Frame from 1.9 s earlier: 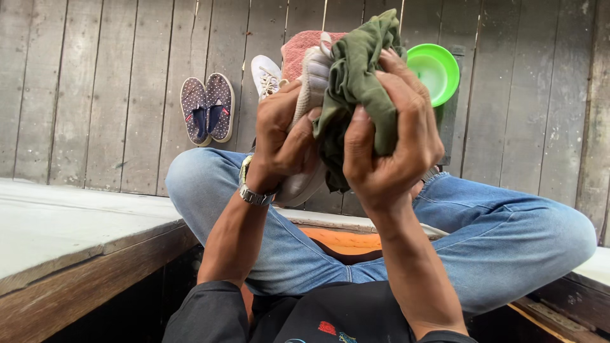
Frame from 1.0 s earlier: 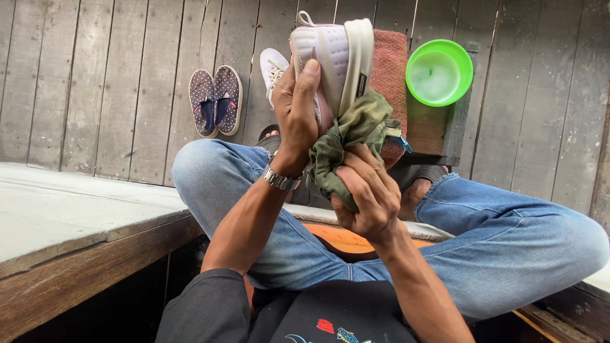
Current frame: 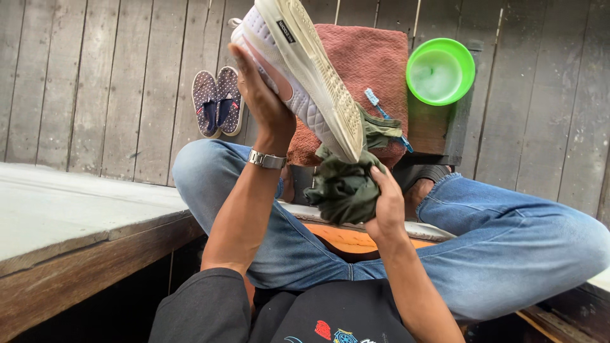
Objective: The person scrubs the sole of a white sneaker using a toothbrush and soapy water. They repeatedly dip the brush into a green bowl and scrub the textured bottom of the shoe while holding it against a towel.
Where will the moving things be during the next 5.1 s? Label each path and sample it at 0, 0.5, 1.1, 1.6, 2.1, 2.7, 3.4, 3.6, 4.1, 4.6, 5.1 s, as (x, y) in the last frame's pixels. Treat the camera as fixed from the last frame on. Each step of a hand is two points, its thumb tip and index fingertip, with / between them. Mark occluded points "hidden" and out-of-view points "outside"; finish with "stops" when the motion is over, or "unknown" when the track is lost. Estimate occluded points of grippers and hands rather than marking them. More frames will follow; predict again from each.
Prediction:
white sneaker with pink swoosh: (305, 76) (320, 85) (337, 156) (348, 151) (332, 152) (312, 145) (290, 70) (300, 67) (316, 69) (328, 82) (330, 76)
olive green cloth: (348, 176) (355, 183) (402, 150) (405, 143) (394, 150) (392, 190) (419, 220) (381, 185) (348, 179) (359, 184) (359, 184)
blue toothbrush: (388, 119) (388, 119) (388, 119) (388, 119) (388, 119) (388, 119) (388, 119) (388, 119) (388, 119) (387, 113) (408, 110)
left hand: (234, 53)/(260, 25) (247, 43)/(296, 24) (318, 110)/(319, 104) (329, 100)/(294, 117) (303, 90)/(296, 121) (223, 70)/(234, 110) (202, 30)/(215, 74) (213, 30)/(227, 70) (237, 34)/(254, 69) (276, 47)/(290, 63) (282, 50)/(288, 60)
right hand: (372, 169)/(364, 159) (383, 162)/(376, 148) (434, 159)/(422, 146) (439, 158)/(417, 139) (423, 169)/(417, 158) (433, 177)/(417, 180) (465, 202)/(451, 220) (403, 166)/(393, 180) (361, 168)/(360, 172) (389, 131)/(395, 125) (403, 134)/(413, 132)

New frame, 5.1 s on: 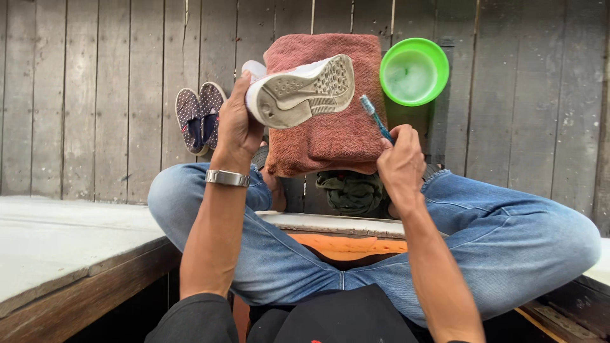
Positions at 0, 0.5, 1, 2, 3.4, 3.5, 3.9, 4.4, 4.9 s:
white sneaker with pink swoosh: (302, 91) (318, 103) (318, 107) (316, 113) stops
blue toothbrush: (378, 122) (422, 80) (413, 80) (416, 88) (338, 116) (339, 116) (358, 107) (351, 115) (371, 116)
left hand: (251, 71)/(259, 79) (271, 80)/(275, 89) (274, 80)/(277, 90) (268, 92)/(273, 102) (276, 106)/(282, 113) (275, 106)/(281, 113) (273, 110)/(278, 117) (273, 112)/(278, 118) (271, 115)/(276, 118)
right hand: (385, 140)/(393, 138) (440, 107)/(438, 100) (429, 104)/(425, 96) (436, 111)/(429, 106) (360, 138)/(361, 133) (361, 137)/(361, 132) (371, 135)/(374, 131) (359, 141)/(361, 139) (375, 138)/(378, 135)

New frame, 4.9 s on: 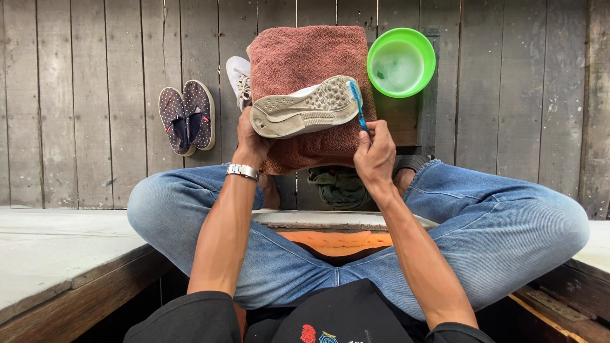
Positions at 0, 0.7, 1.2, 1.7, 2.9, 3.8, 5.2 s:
blue toothbrush: (359, 108) (334, 122) (306, 128) (324, 116) (308, 111) (329, 126) (405, 76)
left hand: (257, 111)/(263, 114) (259, 109)/(265, 115) (259, 104)/(265, 110) (260, 101)/(267, 107) (265, 101)/(275, 108) (262, 103)/(269, 108) (261, 96)/(267, 103)
right hand: (365, 131)/(367, 127) (342, 147)/(342, 144) (321, 155)/(318, 149) (338, 142)/(339, 135) (320, 140)/(321, 137) (344, 148)/(346, 146) (422, 97)/(418, 94)

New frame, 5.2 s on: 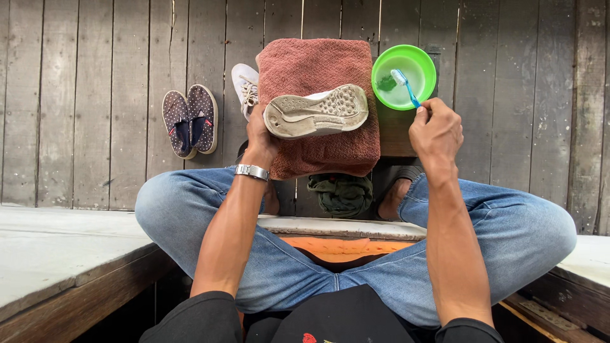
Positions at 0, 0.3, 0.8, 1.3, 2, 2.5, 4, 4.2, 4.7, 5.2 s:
blue toothbrush: (409, 91) (363, 104) (351, 122) (340, 126) (345, 126) (371, 121) (353, 127) (330, 129) (308, 135) (335, 135)
left hand: (270, 104)/(274, 111) (276, 104)/(283, 103) (275, 109)/(283, 107) (269, 98)/(278, 101) (264, 114)/(268, 117) (262, 115)/(267, 118) (261, 119)/(266, 121) (262, 120)/(267, 121) (258, 116)/(265, 117) (264, 116)/(267, 119)
right hand: (425, 112)/(421, 110) (381, 126)/(375, 122) (363, 144)/(364, 144) (352, 146)/(350, 155) (354, 146)/(350, 157) (376, 141)/(368, 152) (361, 147)/(358, 157) (339, 150)/(337, 162) (317, 157)/(321, 165) (345, 153)/(346, 162)

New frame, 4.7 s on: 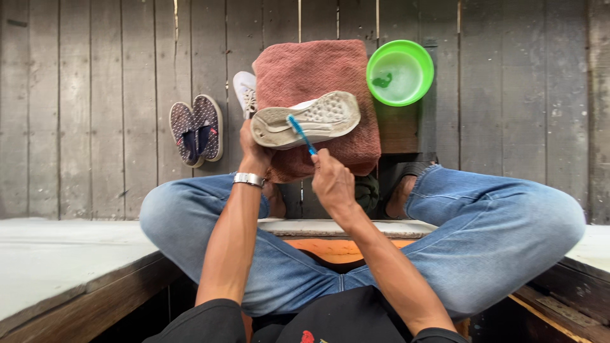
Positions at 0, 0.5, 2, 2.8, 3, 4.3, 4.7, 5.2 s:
white sneaker with pink swoosh: (305, 121) (306, 121) (305, 121) (306, 120) (306, 121) (317, 116) stops
blue toothbrush: (303, 136) (330, 134) (337, 135) (348, 134) (354, 132) (305, 133) (306, 131) (301, 129)
left hand: (256, 121)/(264, 121) (262, 120)/(266, 123) (260, 121)/(265, 121) (263, 121)/(268, 123) (262, 122)/(267, 125) (266, 113)/(276, 119) stops
right hand: (313, 157)/(318, 165) (341, 152)/(343, 160) (346, 155)/(344, 165) (354, 154)/(352, 163) (361, 151)/(360, 160) (321, 156)/(324, 164) (323, 149)/(327, 157) (319, 148)/(323, 160)

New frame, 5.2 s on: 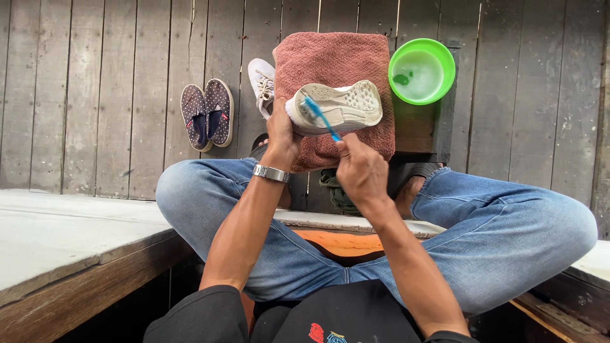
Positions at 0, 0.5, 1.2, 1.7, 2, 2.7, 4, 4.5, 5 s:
white sneaker with pink swoosh: (335, 108) (334, 107) (335, 106) (336, 106) (335, 110) (320, 114) stops
blue toothbrush: (323, 119) (331, 124) (324, 109) (343, 109) (345, 116) (365, 131) (358, 135) stops
left hand: (285, 99)/(292, 106) (286, 97)/(291, 105) (287, 98)/(289, 108) (287, 96)/(292, 105) (288, 98)/(292, 105) (279, 105)/(281, 106) (279, 110)/(279, 111) (274, 111)/(275, 110) (281, 117)/(276, 114)
right hand: (340, 139)/(342, 152) (344, 146)/(345, 156) (339, 129)/(342, 141) (354, 132)/(354, 142) (356, 136)/(353, 149) (374, 152)/(372, 162) (365, 153)/(362, 165) stops

